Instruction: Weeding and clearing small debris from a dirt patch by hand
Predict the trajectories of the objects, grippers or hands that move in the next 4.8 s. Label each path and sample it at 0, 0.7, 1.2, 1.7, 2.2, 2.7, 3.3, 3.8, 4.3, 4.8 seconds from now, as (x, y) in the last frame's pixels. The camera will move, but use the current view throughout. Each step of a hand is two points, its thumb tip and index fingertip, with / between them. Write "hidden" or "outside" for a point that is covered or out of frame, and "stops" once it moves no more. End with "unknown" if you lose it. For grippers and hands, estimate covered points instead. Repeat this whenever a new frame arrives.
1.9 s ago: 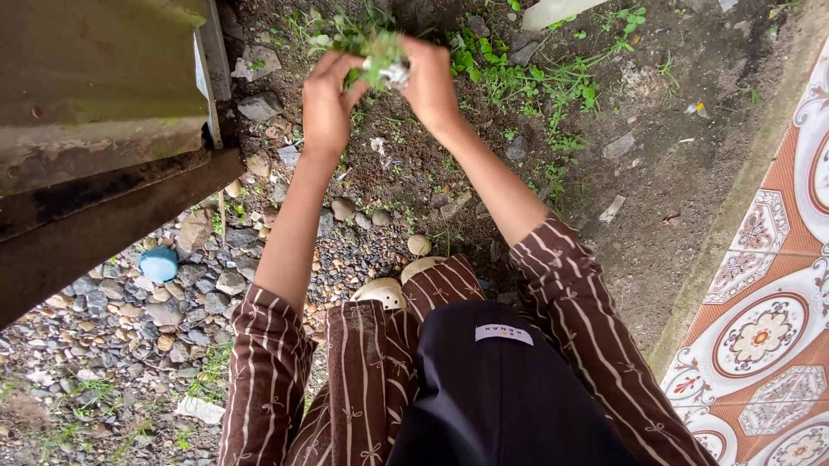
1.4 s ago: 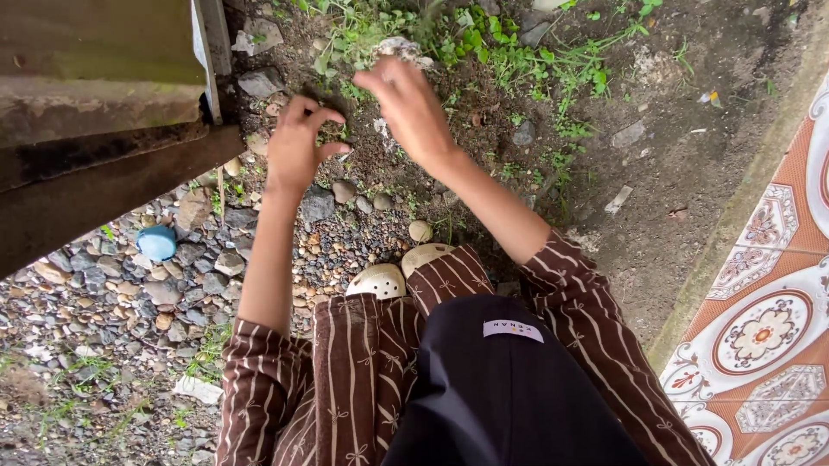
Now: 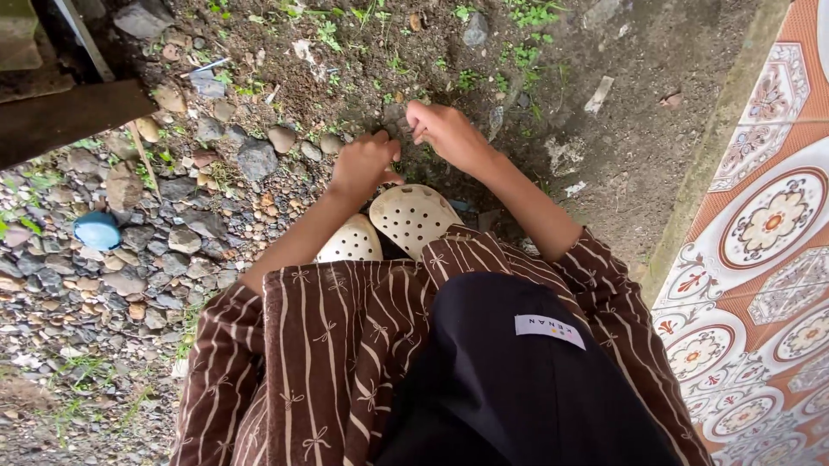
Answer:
left hand: (393, 185)/(389, 162) (326, 73)/(350, 74) (308, 164)/(306, 157) (328, 59)/(332, 23) outside outside outside (557, 17)/outside outside (503, 0)/outside
right hand: (420, 136)/(412, 126) (372, 83)/(356, 31) (342, 148)/(314, 140) (391, 27)/outside outside outside outside outside outside outside

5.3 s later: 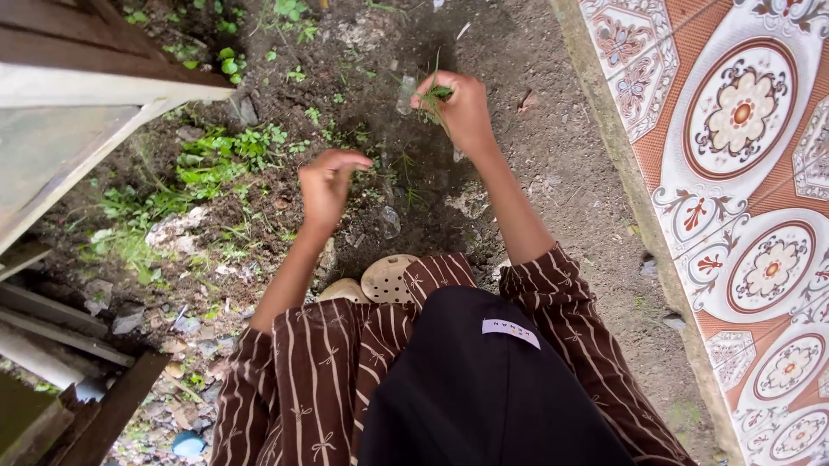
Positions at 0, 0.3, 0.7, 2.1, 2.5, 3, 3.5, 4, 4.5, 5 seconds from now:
handful of green weeds and grass: (434, 97) (440, 100) (446, 99) (356, 172) (374, 134) (317, 152) (223, 211) hidden hidden hidden
tuft of thin grass blades: (407, 168) (407, 147) (408, 163) (287, 176) (283, 182) (228, 196) hidden hidden hidden hidden
leafy green weed clump: (223, 155) (223, 155) (223, 155) (223, 155) (223, 155) (223, 155) (223, 155) (241, 230) (205, 236) (205, 236)
left hand: (351, 159)/(366, 158) (390, 158)/(401, 143) (397, 161)/(407, 159) (294, 180)/(286, 182) (283, 184)/(280, 185) (235, 199)/(232, 191) (188, 246)/(159, 232) (228, 195)/(191, 177) (194, 233)/(186, 218) (208, 157)/(205, 166)
right hand: (412, 96)/(414, 98) (418, 99)/(419, 102) (430, 96)/(425, 99) (353, 181)/(351, 173) (366, 132)/(359, 135) (321, 161)/(302, 148) (257, 219)/(202, 181) (259, 208)/(246, 218) (226, 173)/(193, 157) (243, 203)/(231, 216)

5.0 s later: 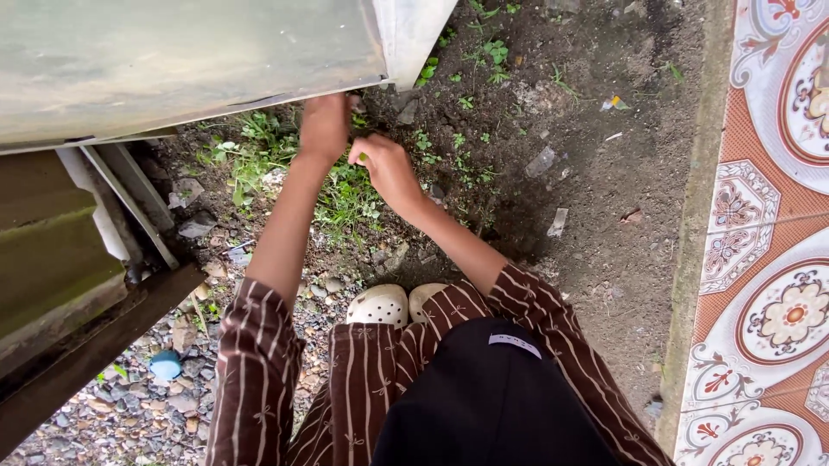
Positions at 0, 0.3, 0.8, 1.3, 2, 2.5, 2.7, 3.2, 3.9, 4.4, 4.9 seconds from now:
small broad-leaved weed: (495, 53) (495, 53) (481, 30) (551, 8) hidden hidden hidden hidden hidden hidden hidden
small grass tuft: hidden hidden (568, 60) (568, 60) (568, 60) (568, 60) (568, 60) (486, 91) (404, 153) hidden hidden
left hand: (351, 98)/(341, 103) (353, 96)/(360, 101) (381, 126)/(410, 120) (408, 62)/(417, 46) (393, 135)/(439, 94) (409, 132)/(450, 103) (405, 133)/(448, 96) (411, 54)/(430, 33) (361, 156)/(361, 144) (441, 132)/(467, 121) (468, 125)/(482, 119)
right hand: (366, 155)/(354, 163) (392, 147)/(377, 134) (458, 30)/(452, 16) (503, 6)/outside outside outside (461, 32)/(453, 45) (493, 101)/(485, 76) (416, 164)/(401, 152) (574, 63)/(570, 46) (504, 106)/(510, 81)

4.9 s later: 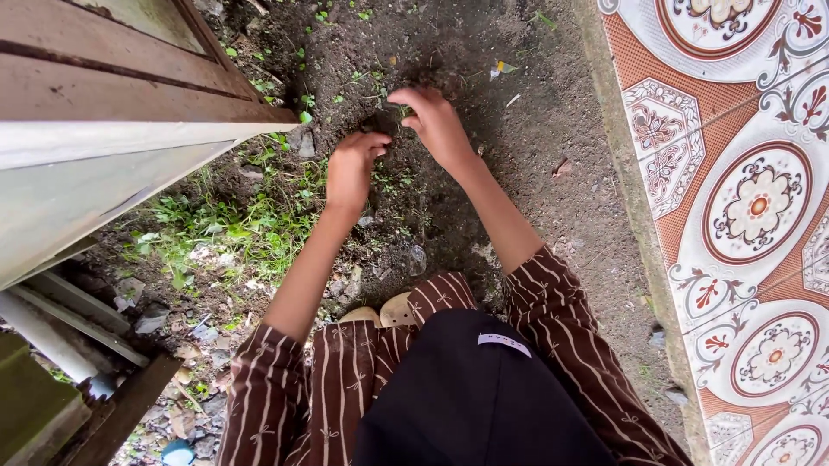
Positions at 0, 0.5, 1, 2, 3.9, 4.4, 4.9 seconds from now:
small green grass sprig: (545, 22) (545, 22) (545, 22) (545, 22) (545, 22) (531, 13) (519, 5)
left hand: (374, 150)/(385, 141) (296, 175)/(310, 160) (247, 173)/(231, 149) (233, 164)/(243, 161) (400, 50)/(420, 42) (413, 72)/(434, 61) (420, 85)/(437, 77)
right hand: (400, 123)/(392, 101) (334, 147)/(327, 131) (296, 134)/(277, 114) (296, 193)/(293, 180) unknown

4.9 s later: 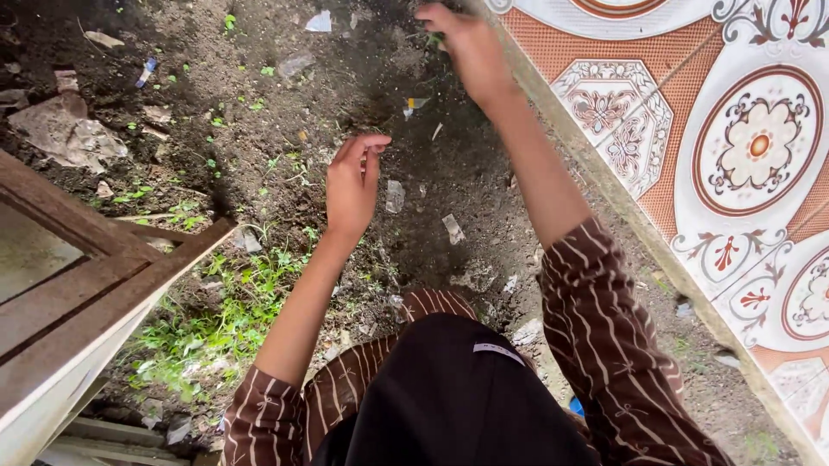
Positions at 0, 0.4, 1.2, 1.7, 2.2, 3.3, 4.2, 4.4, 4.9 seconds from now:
small green grass sprig: (437, 41) (410, 22) (355, 239) (355, 212) (301, 219) hidden hidden hidden hidden
left hand: (372, 153)/(385, 140) (333, 177)/(346, 162) (351, 270)/(344, 246) (351, 261)/(354, 261) (253, 317)/(253, 307) (278, 368)/(277, 356) (320, 306)/(331, 267) (319, 286)/(309, 271) (328, 283)/(324, 254)
right hand: (460, 48)/(423, 21) (426, 37)/(409, 39) (359, 237)/(344, 233) (349, 214)/(353, 200) (298, 218)/(286, 202) (319, 306)/(304, 296) (349, 312)/(341, 294) (343, 293)/(339, 290) (347, 272)/(347, 263)

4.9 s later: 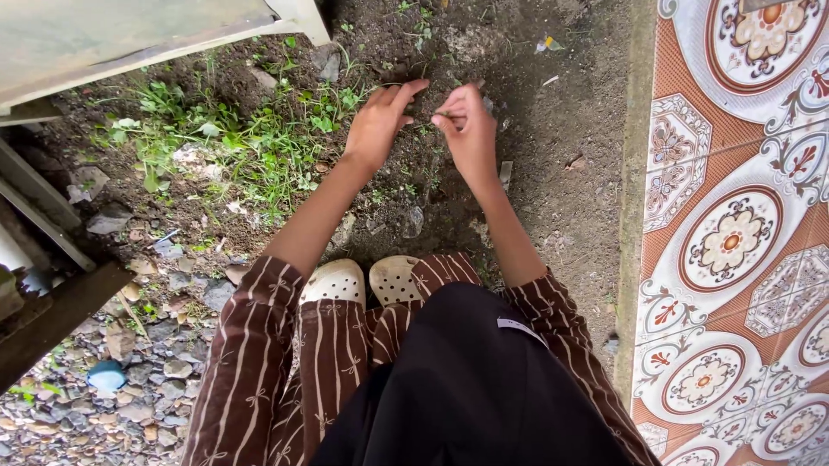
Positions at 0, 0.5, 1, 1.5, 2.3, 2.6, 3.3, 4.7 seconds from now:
left hand: (397, 119)/(425, 84) (366, 107)/(370, 85) (412, 160)/(425, 153) (408, 186)/(415, 171) (387, 185)/(393, 169) (379, 167)/(373, 146) (371, 152)/(369, 138) (213, 315)/(195, 299)
right hand: (431, 116)/(445, 105) (439, 108)/(442, 102) (440, 152)/(446, 125) (444, 170)/(437, 141) (418, 183)/(412, 158) (427, 160)/(416, 145) (437, 157)/(429, 146) (296, 228)/(276, 223)

